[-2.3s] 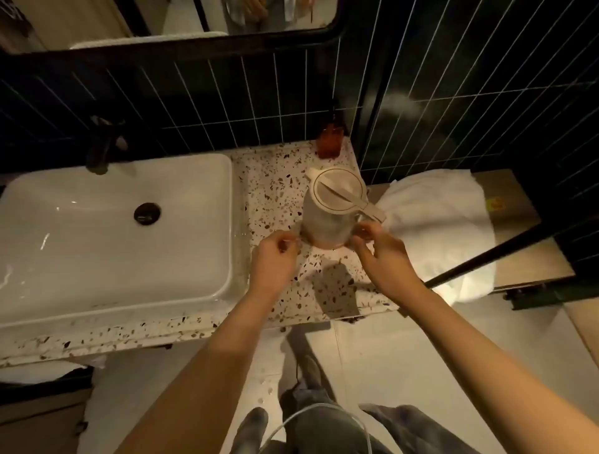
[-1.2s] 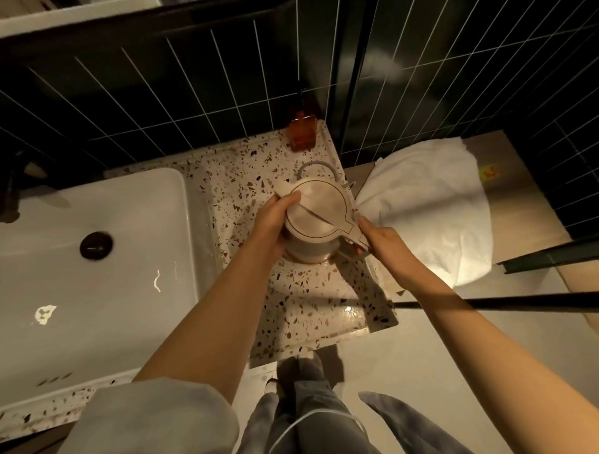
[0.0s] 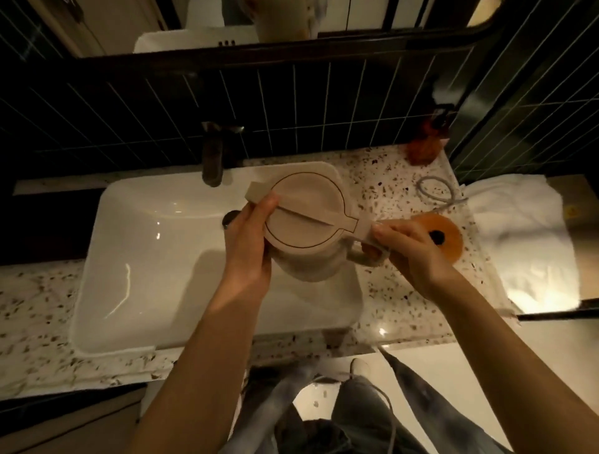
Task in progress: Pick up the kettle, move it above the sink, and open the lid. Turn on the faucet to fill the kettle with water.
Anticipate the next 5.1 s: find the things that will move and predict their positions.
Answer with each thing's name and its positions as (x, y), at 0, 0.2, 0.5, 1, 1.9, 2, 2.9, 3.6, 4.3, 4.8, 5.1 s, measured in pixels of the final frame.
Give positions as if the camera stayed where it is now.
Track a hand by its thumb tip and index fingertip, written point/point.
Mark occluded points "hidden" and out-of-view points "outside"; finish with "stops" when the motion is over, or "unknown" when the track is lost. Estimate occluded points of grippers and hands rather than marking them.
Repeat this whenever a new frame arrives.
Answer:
beige electric kettle with hinged lid: (309, 225) (232, 236) (161, 250) (143, 252) (161, 244) (168, 244) (215, 232) (211, 214) (218, 207) (226, 207) (225, 209)
left hand: (274, 195)/(276, 191) (206, 206)/(212, 199) (146, 215)/(158, 208) (112, 213)/(101, 200) (157, 205)/(150, 178) (160, 203)/(153, 174) (193, 208)/(211, 214) (195, 182)/(203, 189) (196, 197)/(201, 198) (207, 158)/(202, 140) (232, 146)/(238, 121)
right hand: (370, 228)/(380, 258) (290, 242)/(289, 270) (207, 251)/(222, 283) (201, 249)/(218, 282) (210, 241)/(225, 273) (214, 238)/(232, 271) (272, 219)/(260, 237) (251, 186)/(249, 196) (256, 192)/(260, 214) (258, 192)/(264, 206) (261, 193)/(267, 207)

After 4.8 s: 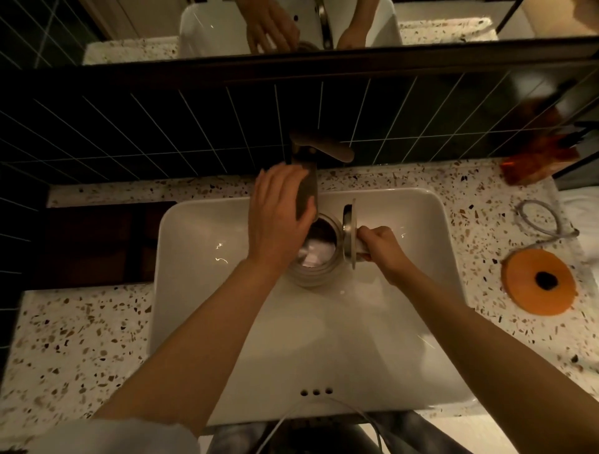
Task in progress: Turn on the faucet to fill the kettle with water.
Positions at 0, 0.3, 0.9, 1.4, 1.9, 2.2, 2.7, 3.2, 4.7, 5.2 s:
left hand: (308, 197)/(301, 171) (329, 174)/(337, 142) (343, 152)/(338, 126) (266, 211)/(248, 193) (279, 233)/(287, 233) (277, 231)/(285, 230) stops

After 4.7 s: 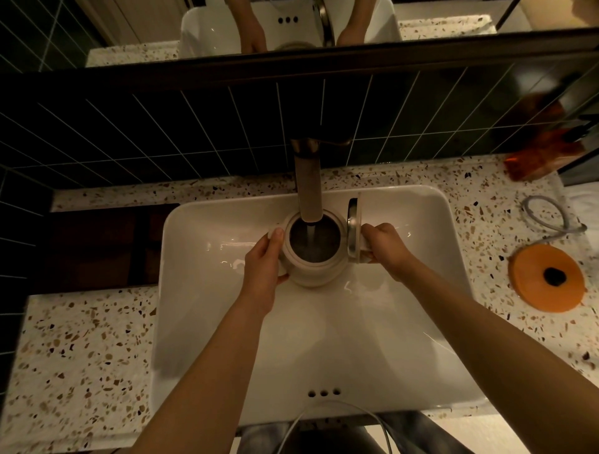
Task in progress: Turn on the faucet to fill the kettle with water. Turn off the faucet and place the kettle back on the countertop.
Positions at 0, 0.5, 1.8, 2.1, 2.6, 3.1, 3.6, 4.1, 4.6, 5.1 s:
beige electric kettle with hinged lid: (315, 248) (316, 248) (316, 247) (317, 247) (314, 247) (315, 246) (314, 248) (313, 276) (365, 328) (501, 399)
dark metal faucet lever: (321, 137) (321, 137) (321, 137) (321, 137) (321, 138) (329, 145) (325, 151) stops
left hand: (280, 230)/(286, 226) (281, 228)/(287, 227) (280, 223)/(277, 214) (292, 176)/(288, 148) (301, 176)/(327, 129) (315, 184)/(332, 143) (263, 235)/(281, 236) (276, 259)/(283, 254) (323, 309)/(331, 306) (463, 377)/(465, 358)
right hand: (361, 230)/(366, 245) (363, 230)/(365, 244) (362, 229)/(361, 241) (363, 228)/(360, 241) (360, 227)/(356, 241) (361, 225)/(357, 242) (359, 230)/(358, 242) (364, 271)/(358, 294) (434, 327)/(418, 350) (594, 422)/(570, 424)

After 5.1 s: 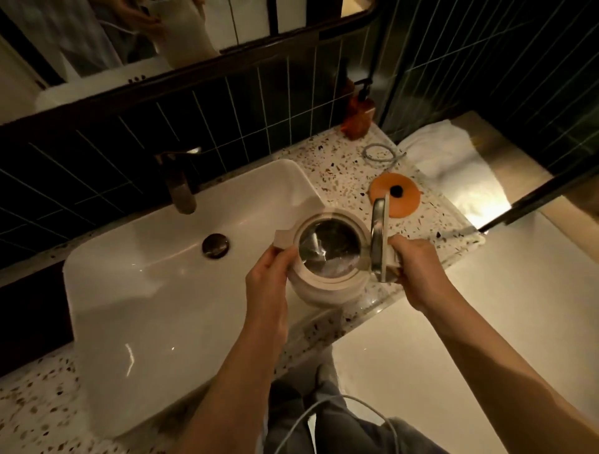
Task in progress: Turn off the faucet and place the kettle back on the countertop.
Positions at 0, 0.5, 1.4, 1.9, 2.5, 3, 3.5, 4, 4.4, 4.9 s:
beige electric kettle with hinged lid: (329, 256) (367, 254) (383, 248) (376, 248) (373, 248) (419, 182) (439, 160) (427, 158) (423, 159) (422, 161)
left hand: (295, 250)/(300, 242) (333, 238)/(332, 231) (374, 224)/(364, 194) (355, 238)/(349, 208) (353, 239)/(343, 222) (410, 176)/(382, 167) (423, 156)/(399, 159) (419, 149)/(398, 154) (416, 152)/(390, 158) (415, 153)/(396, 155)
right hand: (380, 242)/(376, 253) (412, 241)/(414, 256) (419, 242)/(412, 253) (418, 237)/(408, 244) (422, 234)/(408, 238) (462, 171)/(464, 185) (464, 146)/(469, 153) (452, 144)/(443, 160) (448, 148)/(445, 157) (449, 146)/(447, 164)

